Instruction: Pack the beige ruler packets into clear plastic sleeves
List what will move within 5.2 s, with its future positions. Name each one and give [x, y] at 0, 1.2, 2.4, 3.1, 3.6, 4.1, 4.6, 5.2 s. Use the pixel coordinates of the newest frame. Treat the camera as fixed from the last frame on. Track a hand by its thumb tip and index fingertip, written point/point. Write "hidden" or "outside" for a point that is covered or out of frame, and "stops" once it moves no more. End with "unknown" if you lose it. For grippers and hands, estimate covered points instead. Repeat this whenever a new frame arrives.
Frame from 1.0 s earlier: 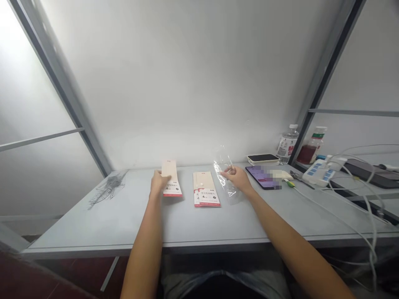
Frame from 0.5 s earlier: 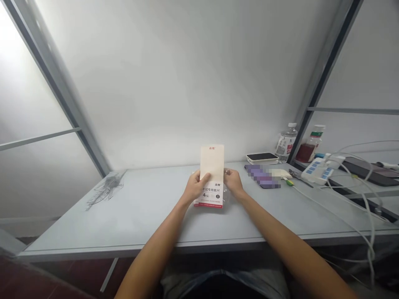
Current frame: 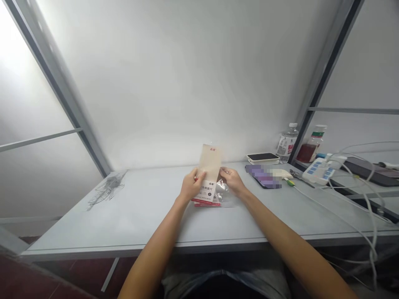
beige ruler packet with red edge: [208, 174] [207, 174] [187, 166] [206, 173] [203, 180] [204, 184] [206, 186] [215, 180]
clear plastic sleeve: [221, 180] [222, 174] [214, 176] [219, 170] [217, 177] [220, 180] [217, 183] [219, 180]
left hand: [205, 174]/[204, 178] [204, 173]/[202, 179] [183, 164]/[183, 173] [204, 172]/[204, 172] [202, 170]/[206, 173] [206, 175]/[207, 177] [201, 171]/[200, 170] [210, 180]/[205, 186]
right hand: [218, 171]/[216, 174] [214, 177]/[213, 178] [210, 179]/[206, 180] [214, 173]/[211, 175] [212, 178]/[209, 179] [212, 176]/[209, 173] [209, 180]/[208, 183] [215, 175]/[214, 177]

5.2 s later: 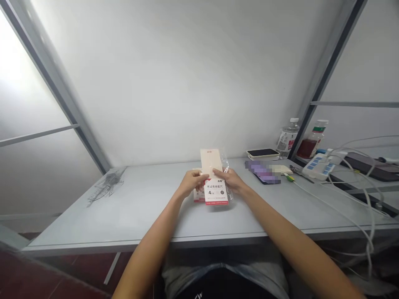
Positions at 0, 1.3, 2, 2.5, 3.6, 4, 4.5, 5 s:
beige ruler packet with red edge: [214, 176] [211, 171] [211, 172] [211, 172] [205, 173] [202, 182] [202, 181] hidden
clear plastic sleeve: [218, 176] [212, 172] [211, 172] [211, 172] [205, 173] [202, 182] [202, 181] hidden
left hand: [209, 176]/[204, 182] [203, 171]/[203, 182] [206, 171]/[200, 177] [206, 171]/[207, 177] [201, 170]/[199, 178] [197, 176]/[190, 180] [200, 180]/[197, 172] unknown
right hand: [215, 171]/[213, 173] [211, 178]/[210, 173] [212, 175]/[212, 172] [211, 175]/[211, 173] [210, 174]/[209, 175] [211, 181]/[212, 179] [209, 177]/[207, 175] [212, 175]/[212, 173]

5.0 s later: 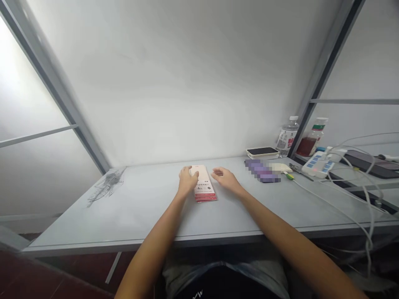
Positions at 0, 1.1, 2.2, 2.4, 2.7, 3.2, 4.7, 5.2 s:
beige ruler packet with red edge: hidden [203, 176] [215, 183] [217, 184] [217, 185] [217, 187] [213, 175] [199, 170]
clear plastic sleeve: hidden [203, 176] [215, 183] [216, 184] [217, 186] [217, 187] [214, 173] [217, 173]
right hand: [212, 174]/[212, 173] [213, 171]/[214, 173] [212, 181]/[211, 183] [213, 183]/[215, 185] [214, 185]/[215, 186] [214, 186]/[215, 187] [213, 173]/[209, 174] [214, 170]/[215, 173]

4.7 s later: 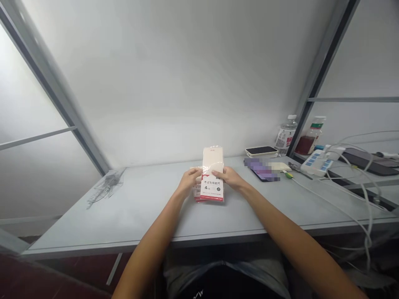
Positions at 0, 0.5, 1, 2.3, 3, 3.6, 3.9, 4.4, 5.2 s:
beige ruler packet with red edge: [213, 174] [199, 170] [170, 182] stops
clear plastic sleeve: [213, 173] [216, 173] [232, 180] [232, 183] stops
beige ruler packet with red edge: [198, 174] [198, 174] [198, 174] [202, 182] [206, 177] [212, 179] stops
clear plastic sleeve: hidden hidden [202, 183] [202, 182] [206, 177] [212, 179] stops
left hand: [204, 171]/[204, 175] [192, 165]/[193, 172] [165, 182]/[163, 179] [201, 180]/[194, 182] [201, 174]/[201, 180] [205, 177]/[203, 184] [207, 179]/[204, 186] [205, 184]/[204, 189] [203, 178]/[203, 183]
right hand: [212, 172]/[209, 174] [213, 169]/[215, 173] [231, 174]/[236, 169] [220, 169]/[220, 167] [209, 174]/[208, 172] [212, 176]/[213, 181] [212, 176]/[213, 181] [211, 178]/[215, 184] [212, 175]/[214, 181]

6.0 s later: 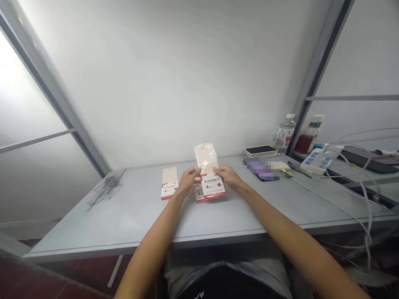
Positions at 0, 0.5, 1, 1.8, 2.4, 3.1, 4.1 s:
beige ruler packet with red edge: [209, 171] [206, 171] [181, 173] [173, 181] stops
clear plastic sleeve: [210, 169] [213, 169] [224, 168] [227, 177] hidden hidden hidden
beige ruler packet with red edge: [200, 192] [200, 192] [200, 192] [200, 192] [202, 183] [200, 180] [210, 178]
clear plastic sleeve: hidden hidden [202, 184] [202, 184] [202, 183] [200, 180] [209, 179]
left hand: [201, 169]/[200, 175] [196, 169]/[194, 176] [174, 171]/[174, 175] [173, 175]/[167, 176] [198, 182]/[197, 184] [193, 179]/[193, 183] [203, 180]/[204, 187]
right hand: [213, 168]/[212, 174] [213, 169]/[214, 175] [227, 166]/[227, 168] [232, 172]/[235, 171] [213, 175]/[214, 180] [212, 174]/[212, 179] unknown

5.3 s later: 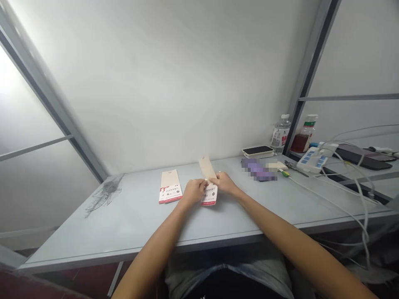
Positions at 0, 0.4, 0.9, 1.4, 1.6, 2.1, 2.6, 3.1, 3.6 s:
beige ruler packet with red edge: [208, 181] [209, 181] [209, 181] [209, 181] [208, 181] [208, 181] [211, 174] [185, 176] [178, 186]
clear plastic sleeve: [208, 181] [209, 181] [209, 181] [209, 181] [208, 181] [208, 180] [212, 173] [225, 173] [230, 180]
left hand: [205, 181]/[207, 191] [204, 183]/[205, 192] [204, 184]/[206, 191] [205, 183]/[205, 192] [205, 183]/[205, 191] [204, 180]/[203, 184] [202, 174]/[202, 179] [178, 173]/[178, 177] [172, 174]/[170, 179]

